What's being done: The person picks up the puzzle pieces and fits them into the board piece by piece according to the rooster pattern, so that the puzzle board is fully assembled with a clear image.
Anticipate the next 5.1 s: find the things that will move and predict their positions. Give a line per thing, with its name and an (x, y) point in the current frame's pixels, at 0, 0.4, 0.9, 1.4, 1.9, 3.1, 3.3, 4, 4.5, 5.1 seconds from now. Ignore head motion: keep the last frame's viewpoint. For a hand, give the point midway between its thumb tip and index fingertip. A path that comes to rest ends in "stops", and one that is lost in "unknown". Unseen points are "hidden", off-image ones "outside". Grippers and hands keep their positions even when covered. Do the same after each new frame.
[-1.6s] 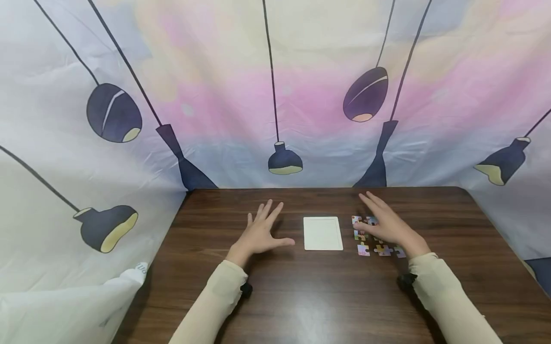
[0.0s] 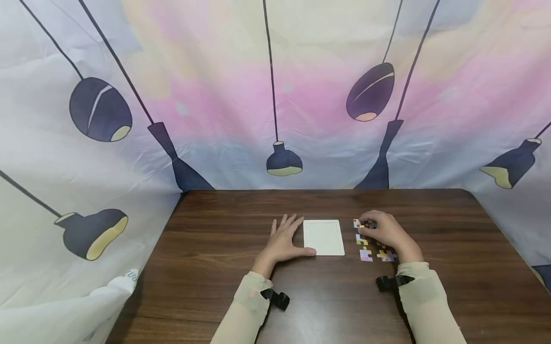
pink and purple corner puzzle piece: (357, 224) (359, 224) (358, 224) (357, 220) (341, 221) (314, 227) stops
right hand: (353, 225) (356, 224) (355, 224) (354, 220) (339, 221) (310, 227) (309, 228) (307, 229) (311, 222) (363, 215)

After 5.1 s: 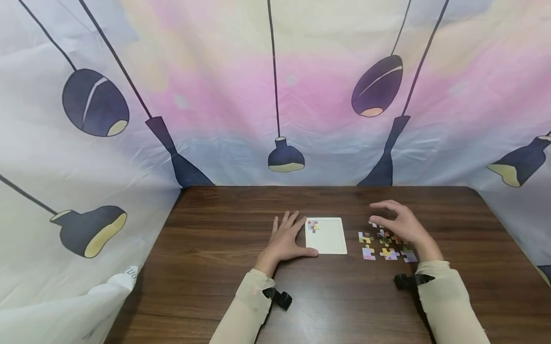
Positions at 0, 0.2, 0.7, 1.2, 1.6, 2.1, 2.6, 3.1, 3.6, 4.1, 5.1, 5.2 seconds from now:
light blue edge puzzle piece: (376, 225) (376, 225) (376, 225) (376, 225) (376, 225) (377, 222) (376, 222) (376, 221) (376, 221) (379, 218) (347, 214) (342, 215)
right hand: (365, 213) (380, 214) (379, 219) (377, 223) (376, 223) (375, 222) (375, 222) (376, 222) (375, 223) (378, 217) (346, 215) (341, 216)

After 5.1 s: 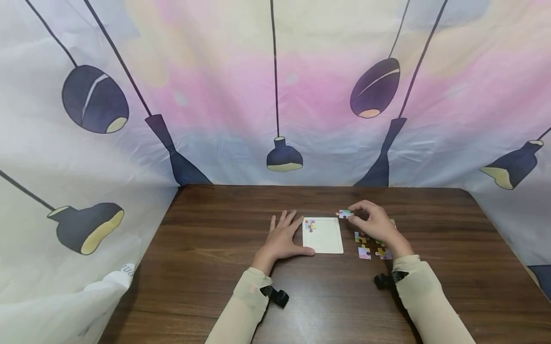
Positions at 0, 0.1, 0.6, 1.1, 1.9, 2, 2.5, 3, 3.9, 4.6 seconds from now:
light blue edge puzzle piece: (344, 214) (339, 215) (324, 223) stops
green and red corner puzzle piece: (389, 222) (389, 222) (389, 222) (389, 222) (389, 222) (389, 222) (389, 223) (389, 223) (386, 219) (361, 215)
right hand: (343, 215) (338, 215) (320, 221) (318, 223) (314, 228) (313, 228) (356, 209) (380, 220) (377, 220) (352, 216)

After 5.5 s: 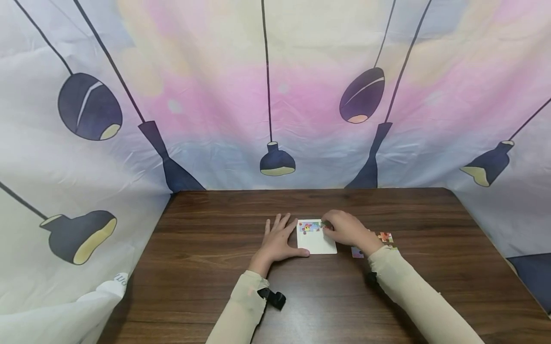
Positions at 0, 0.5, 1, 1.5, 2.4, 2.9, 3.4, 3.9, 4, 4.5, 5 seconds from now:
green and yellow edge puzzle piece: (353, 237) (353, 237) (353, 237) (353, 237) (353, 237) (353, 238) (349, 234) (333, 235) (329, 235) (313, 237) (307, 237)
right hand: (316, 228) (313, 229) (313, 230) (331, 224) (352, 238) (352, 240) (349, 237) (332, 235) (329, 234) (311, 236) (306, 236)

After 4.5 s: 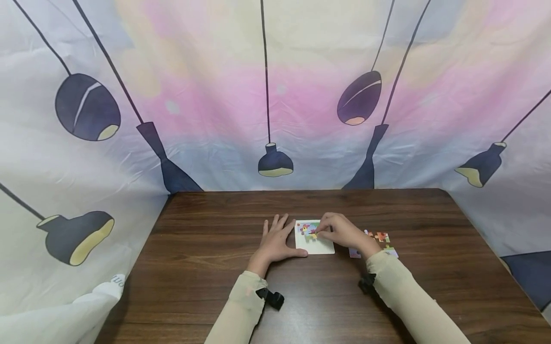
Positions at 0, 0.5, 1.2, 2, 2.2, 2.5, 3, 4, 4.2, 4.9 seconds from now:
right hand: (309, 236) (304, 236) (302, 237) (302, 234) (311, 228) (337, 224) (366, 230) (366, 238) (365, 239) (361, 233)

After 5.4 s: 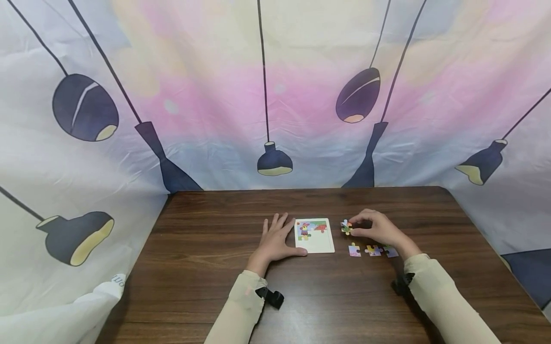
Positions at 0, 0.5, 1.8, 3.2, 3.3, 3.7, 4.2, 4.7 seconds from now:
multicolored four-tab puzzle piece: (347, 227) (328, 230) (313, 234) stops
right hand: (343, 229) (325, 230) (309, 236) (372, 219) (377, 222) (385, 233) (382, 236) (380, 237)

